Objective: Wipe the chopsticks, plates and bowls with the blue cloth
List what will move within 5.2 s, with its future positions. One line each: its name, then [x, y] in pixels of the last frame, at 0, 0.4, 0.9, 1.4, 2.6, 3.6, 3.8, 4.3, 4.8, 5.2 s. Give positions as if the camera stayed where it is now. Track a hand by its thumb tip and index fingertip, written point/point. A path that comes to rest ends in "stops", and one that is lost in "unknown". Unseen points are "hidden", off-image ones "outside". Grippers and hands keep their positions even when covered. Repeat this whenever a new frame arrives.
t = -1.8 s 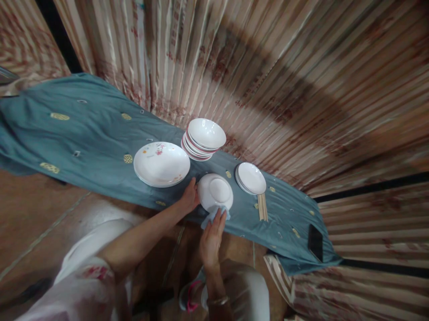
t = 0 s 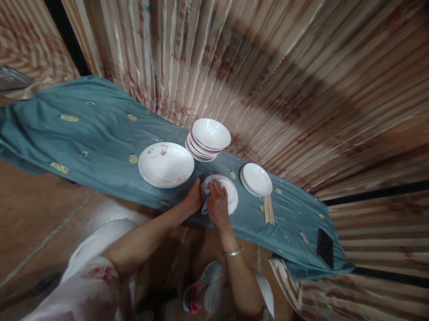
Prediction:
blue cloth: [206, 198] [209, 198] [226, 194] [235, 203] [237, 212] hidden hidden [203, 178] [205, 201] [238, 208]
plain white plate: [221, 194] [220, 194] [218, 195] [230, 189] [224, 196] stops
left hand: [200, 179]/[214, 180] [201, 179]/[214, 179] [207, 184]/[213, 183] [225, 188]/[223, 184] [210, 213]/[217, 196] [205, 203]/[205, 184] [204, 203]/[206, 183] [201, 201]/[207, 184] [201, 193]/[200, 182] [203, 196]/[205, 184]
right hand: [212, 197]/[207, 183] [215, 193]/[213, 180] [232, 197]/[231, 185] [245, 206]/[242, 195] [243, 207]/[239, 200] [231, 182]/[227, 181] [222, 177]/[218, 178] [205, 189]/[197, 177] [208, 215]/[200, 199] [235, 222]/[228, 207]

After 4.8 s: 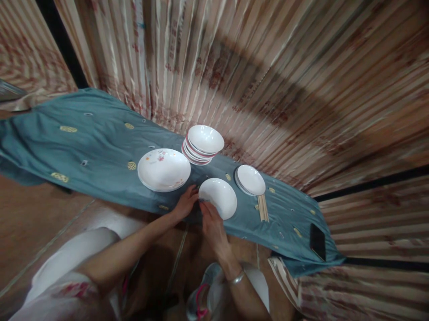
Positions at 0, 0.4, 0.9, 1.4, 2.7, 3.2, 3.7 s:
blue cloth: [203, 202] [234, 208] [236, 221] [245, 215] [251, 204] [249, 201] [231, 198]
plain white plate: [218, 198] [217, 197] [217, 197] [236, 187] [253, 179] stops
left hand: [198, 195]/[198, 185] [201, 198]/[202, 187] [203, 196]/[205, 186] [226, 181]/[223, 172] [248, 188]/[245, 178] [247, 190]/[246, 180] [234, 192]/[234, 182]
right hand: [206, 216]/[198, 201] [232, 221]/[225, 207] [233, 207]/[233, 214] [250, 203]/[246, 202] [264, 195]/[264, 192] [260, 194]/[262, 190] [235, 192]/[232, 186]

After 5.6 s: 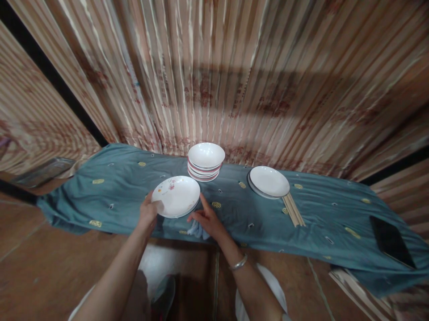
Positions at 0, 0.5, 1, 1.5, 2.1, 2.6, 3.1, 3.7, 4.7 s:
blue cloth: [196, 229] [195, 234] [210, 250] [249, 252] [265, 230] [250, 205] [246, 202] [225, 192] [231, 226]
floral white plate: [176, 195] [171, 197] [178, 203] [222, 209] [240, 209] stops
right hand: [191, 214]/[198, 192] [189, 218]/[196, 196] [204, 228]/[205, 206] [248, 226]/[242, 215] [266, 210]/[265, 205] [250, 215]/[244, 204] [250, 204]/[244, 200] [227, 200]/[226, 188] [235, 228]/[227, 224]

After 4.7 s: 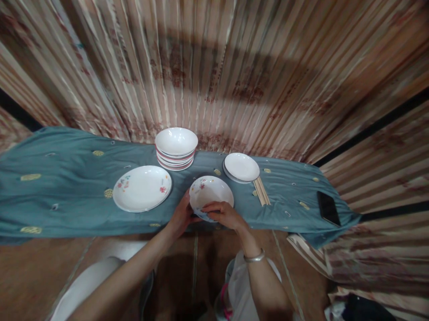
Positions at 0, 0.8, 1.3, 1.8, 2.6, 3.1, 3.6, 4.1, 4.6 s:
blue cloth: [204, 214] [203, 199] [202, 191] [200, 208] [225, 187] [210, 176] [190, 185] [190, 202] [206, 221]
left hand: [193, 194]/[196, 187] [195, 197]/[192, 187] [194, 198]/[192, 188] [195, 197]/[194, 188] [198, 201]/[193, 188] [198, 204]/[190, 190] [198, 206]/[193, 191] [197, 208]/[198, 200] [199, 205]/[195, 191]

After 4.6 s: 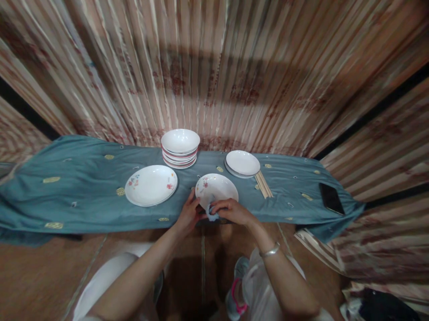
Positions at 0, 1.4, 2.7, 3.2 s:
blue cloth: [212, 211] [225, 182] [201, 194] [217, 200]
right hand: [219, 214]/[211, 216] [230, 190]/[222, 184] [207, 204]/[199, 204] [225, 208]/[217, 209]

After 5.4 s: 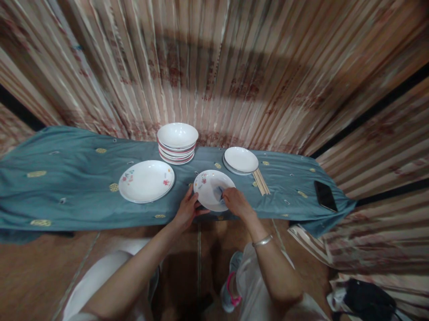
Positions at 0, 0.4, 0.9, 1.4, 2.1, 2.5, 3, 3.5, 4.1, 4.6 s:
blue cloth: [220, 193] [219, 187] [218, 184] [232, 181] [233, 180] [242, 175] [252, 173] [242, 172] [199, 180] [184, 183]
floral white plate: [214, 190] [214, 190] [213, 190] [213, 191] [213, 190] [215, 189] [217, 181] [210, 187] [205, 191] [206, 190]
left hand: [201, 193]/[194, 182] [201, 192]/[195, 182] [201, 192]/[195, 182] [198, 194]/[194, 183] [206, 208]/[214, 209] [212, 206]/[219, 207] [213, 194]/[214, 194] [202, 186]/[203, 184] [193, 189]/[194, 189] [194, 195]/[193, 193]
right hand: [224, 195]/[220, 199] [225, 192]/[220, 192] [224, 189]/[218, 189] [236, 184]/[226, 183] [238, 186]/[229, 183] [247, 173]/[244, 172] [256, 172]/[256, 167] [247, 171]/[247, 168] [204, 185]/[198, 174] [187, 189]/[182, 188]

